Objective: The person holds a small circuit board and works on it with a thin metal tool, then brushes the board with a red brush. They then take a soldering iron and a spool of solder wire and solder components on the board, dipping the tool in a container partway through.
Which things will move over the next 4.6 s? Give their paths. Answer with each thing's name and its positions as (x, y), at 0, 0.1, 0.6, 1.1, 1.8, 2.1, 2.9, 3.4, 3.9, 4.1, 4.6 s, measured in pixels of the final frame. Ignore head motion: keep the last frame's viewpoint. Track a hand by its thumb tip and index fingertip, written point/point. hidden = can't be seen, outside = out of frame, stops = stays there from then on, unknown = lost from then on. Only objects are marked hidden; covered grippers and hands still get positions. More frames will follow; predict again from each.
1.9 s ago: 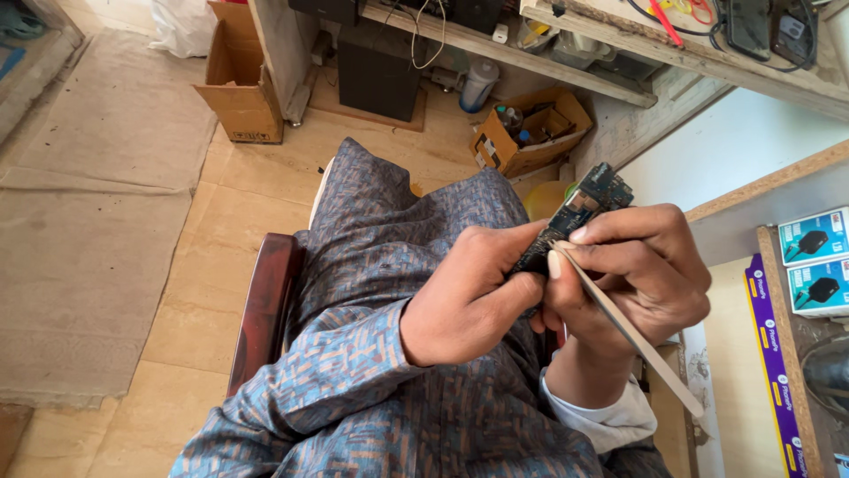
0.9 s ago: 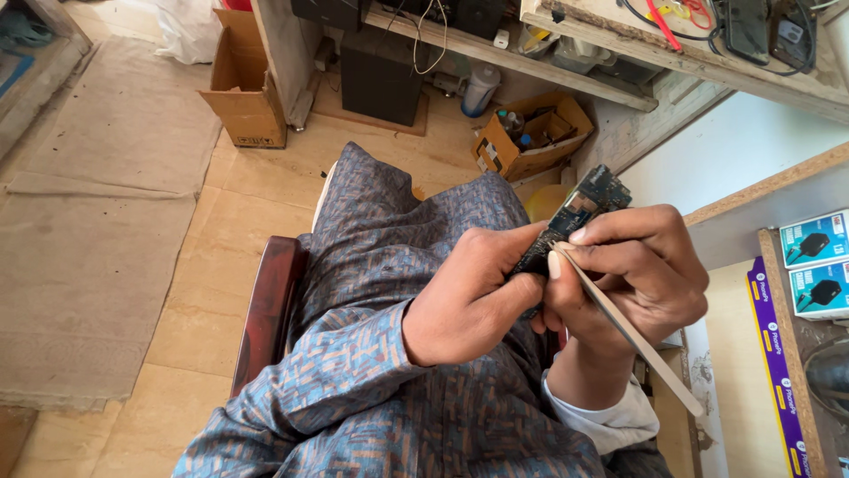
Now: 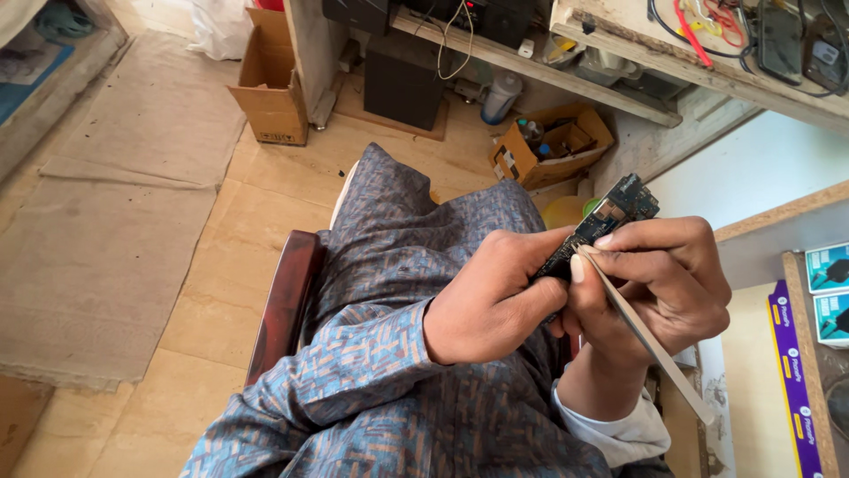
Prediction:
small blue circuit board: (588, 239) (590, 241) (605, 228) (600, 229) (596, 229) (596, 228) (587, 232) stops
metal tweezers: (646, 335) (654, 338) (661, 310) (658, 316) (651, 319) (651, 319) (650, 329) (639, 330) (648, 333) (646, 332) (637, 328)
left hand: (563, 281)/(608, 262) (564, 283)/(612, 256) (584, 272)/(609, 239) (584, 273)/(611, 245) (576, 274)/(611, 239) (576, 272)/(613, 244) (570, 277)/(606, 254) (559, 276)/(595, 264) stops
right hand: (582, 252)/(602, 253) (582, 252)/(603, 257) (600, 246)/(622, 242) (592, 241)/(614, 250) (591, 244)/(613, 244) (590, 244)/(612, 248) (586, 244)/(603, 251) (577, 249)/(596, 255) stops

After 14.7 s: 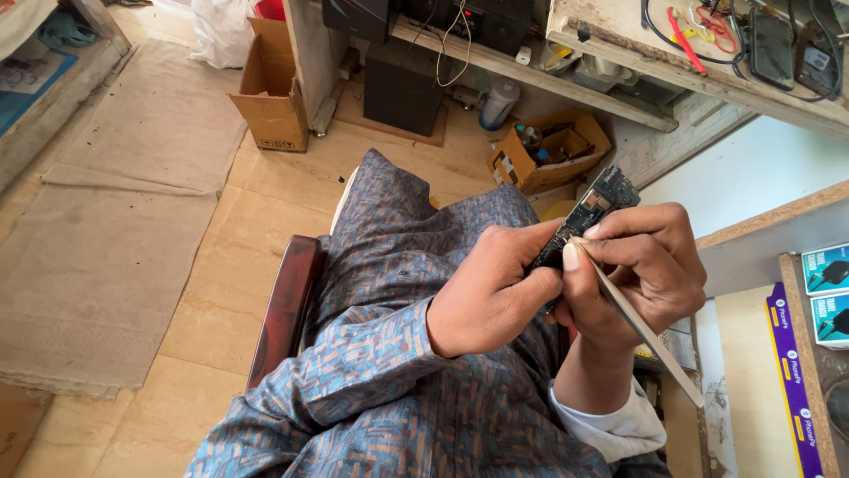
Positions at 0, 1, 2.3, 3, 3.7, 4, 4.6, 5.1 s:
small blue circuit board: (576, 228) (576, 227) (577, 228) (596, 218) (594, 219) (591, 223) (587, 228) (586, 229)
metal tweezers: (635, 321) (635, 320) (641, 322) (650, 289) (650, 295) (651, 305) (645, 312) (645, 311)
left hand: (562, 270)/(587, 264) (563, 269)/(588, 263) (559, 269)/(593, 252) (586, 255)/(603, 240) (583, 258)/(599, 230) (577, 261)/(607, 228) (573, 263)/(603, 243) (573, 265)/(602, 238)
right hand: (573, 240)/(588, 252) (574, 240)/(588, 251) (572, 240)/(588, 248) (595, 234)/(610, 234) (595, 234)/(613, 237) (587, 229)/(606, 236) (582, 233)/(602, 238) (585, 238)/(603, 246)

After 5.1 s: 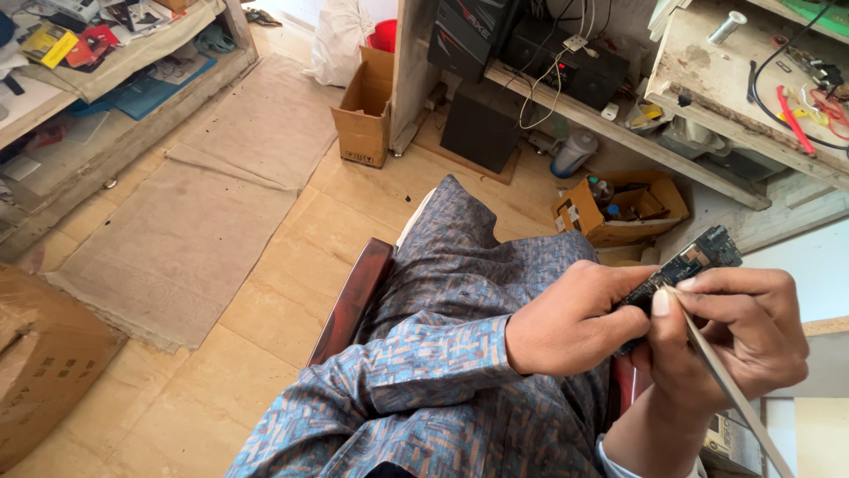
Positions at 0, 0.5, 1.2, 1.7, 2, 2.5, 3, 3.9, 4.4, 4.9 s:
small blue circuit board: (667, 281) (668, 283) (664, 282) (669, 301) (670, 302) (663, 271) (633, 244) (623, 234) (663, 279) (670, 293)
metal tweezers: (720, 376) (726, 380) (719, 380) (790, 404) (827, 406) (839, 397) (780, 362) (789, 343) (804, 404) (808, 444)
left hand: (648, 314)/(681, 294) (649, 314)/(683, 294) (646, 315)/(673, 306) (631, 325)/(669, 342) (624, 323)/(660, 346) (677, 345)/(680, 323) (664, 303)/(680, 246) (655, 291)/(670, 245) (647, 309)/(674, 315) (643, 319)/(656, 342)
right hand: (665, 290)/(681, 303) (665, 289)/(677, 299) (662, 291)/(678, 301) (754, 340)/(735, 352) (836, 385)/(750, 358) (715, 325)/(700, 357) (715, 328)/(720, 322) (758, 340)/(767, 328) (768, 365)/(801, 363) (788, 398)/(837, 410)

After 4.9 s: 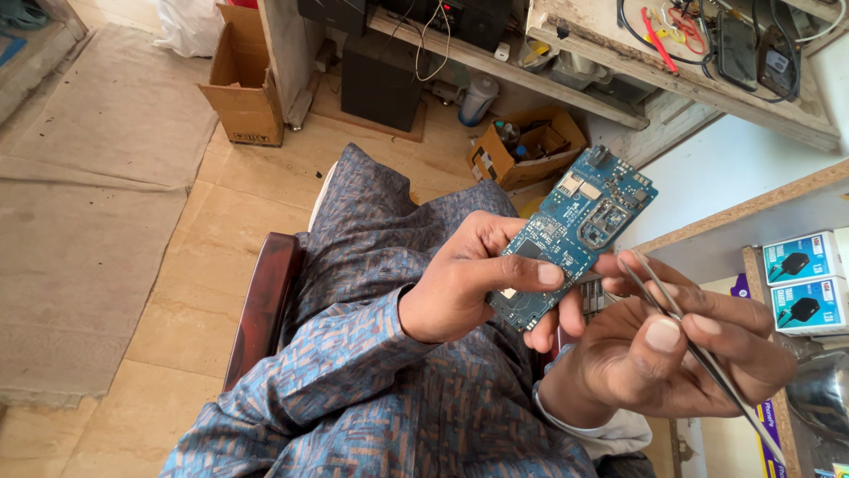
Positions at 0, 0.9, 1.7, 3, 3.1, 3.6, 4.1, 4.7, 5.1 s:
small blue circuit board: (572, 239) (578, 246) (578, 247) (575, 228) (576, 230) (587, 250) (579, 241) stops
metal tweezers: (703, 356) (681, 369) (666, 365) (631, 335) (631, 336) (662, 360) (646, 329) (650, 321) (638, 317)
left hand: (550, 270)/(566, 290) (552, 283)/(566, 302) (555, 288)/(568, 303) (559, 272)/(570, 282) (560, 273)/(572, 283) (559, 286)/(577, 303) (559, 275)/(576, 288) (566, 275)/(578, 289) (557, 272)/(577, 278)
right hand: (683, 319)/(722, 317) (658, 338)/(682, 319) (625, 325)/(649, 305) (587, 283)/(610, 276) (588, 285)/(607, 278) (616, 293)/(638, 284) (595, 280)/(609, 265) (593, 282)/(616, 265) (586, 286)/(609, 263)

